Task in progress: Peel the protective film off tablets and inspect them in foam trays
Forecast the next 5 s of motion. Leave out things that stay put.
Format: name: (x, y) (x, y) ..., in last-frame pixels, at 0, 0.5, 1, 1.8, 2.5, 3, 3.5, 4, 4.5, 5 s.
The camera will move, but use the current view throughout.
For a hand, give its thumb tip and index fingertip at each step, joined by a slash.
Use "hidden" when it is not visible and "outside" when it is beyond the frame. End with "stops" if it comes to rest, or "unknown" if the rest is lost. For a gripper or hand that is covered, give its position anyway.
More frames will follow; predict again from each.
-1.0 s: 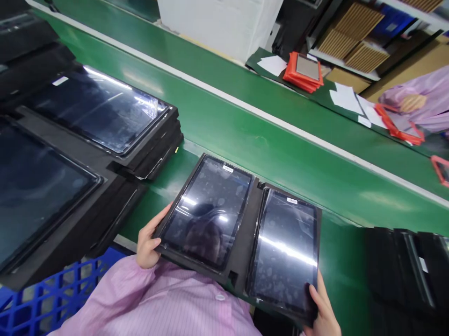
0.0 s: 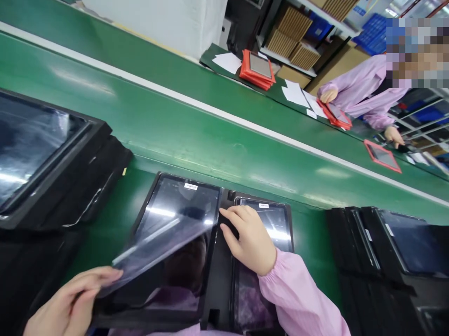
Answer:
black tablet: (172, 247) (172, 247) (174, 242) (178, 236) (179, 239) (174, 240) (169, 241) (166, 239) (175, 239) (175, 239)
clear protective film with white label: (171, 245) (168, 248) (153, 269) (176, 282) (170, 273) (167, 269) (150, 294) (149, 231) (158, 235) (165, 250)
right hand: (223, 223)/(218, 212) (213, 223)/(210, 218) (205, 268)/(193, 287) (211, 239)/(220, 252) (215, 247)/(206, 268) (217, 255)/(206, 272) (201, 277)/(184, 295) (174, 196)/(189, 166) (237, 202)/(232, 177) (283, 212)/(276, 202)

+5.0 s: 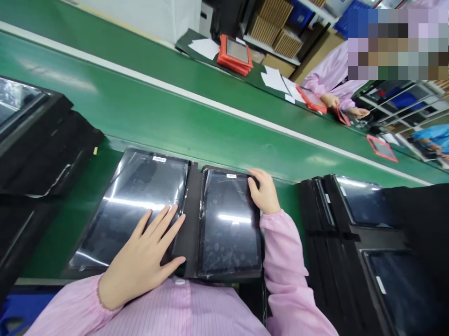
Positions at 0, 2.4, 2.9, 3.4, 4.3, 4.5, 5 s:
clear protective film with white label: (230, 222) hidden hidden (225, 231) (247, 246) (260, 251) (228, 225)
right hand: (250, 179)/(245, 172) (256, 199)/(250, 198) (267, 196)/(264, 186) (256, 192)/(252, 187) (270, 198)/(275, 206) (270, 195)/(276, 204) (251, 209)/(271, 185)

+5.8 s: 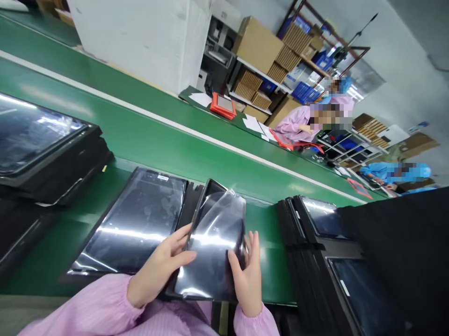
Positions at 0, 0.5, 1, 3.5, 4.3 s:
black tablet: (140, 222) (140, 222) (135, 225) (195, 197) (197, 199)
black tablet: (212, 243) (128, 251) (134, 224) (188, 191) (189, 193)
clear protective film with white label: (212, 245) (127, 251) (132, 224) (181, 191) (183, 193)
left hand: (201, 248)/(199, 223) (87, 250)/(95, 230) (113, 217)/(112, 201) (188, 171)/(194, 183) (187, 171)/(193, 183)

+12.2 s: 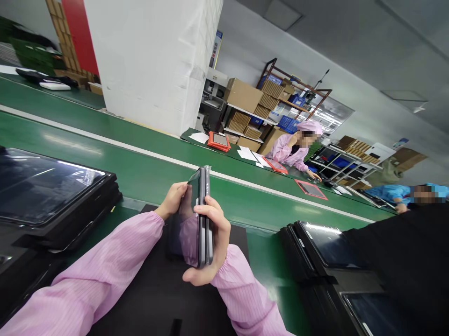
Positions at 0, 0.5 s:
black tablet: (208, 219) (200, 232)
black tablet: (192, 218) (187, 230)
clear protective film with white label: (185, 219) (180, 231)
right hand: (173, 290)/(208, 214) (156, 286)/(196, 237)

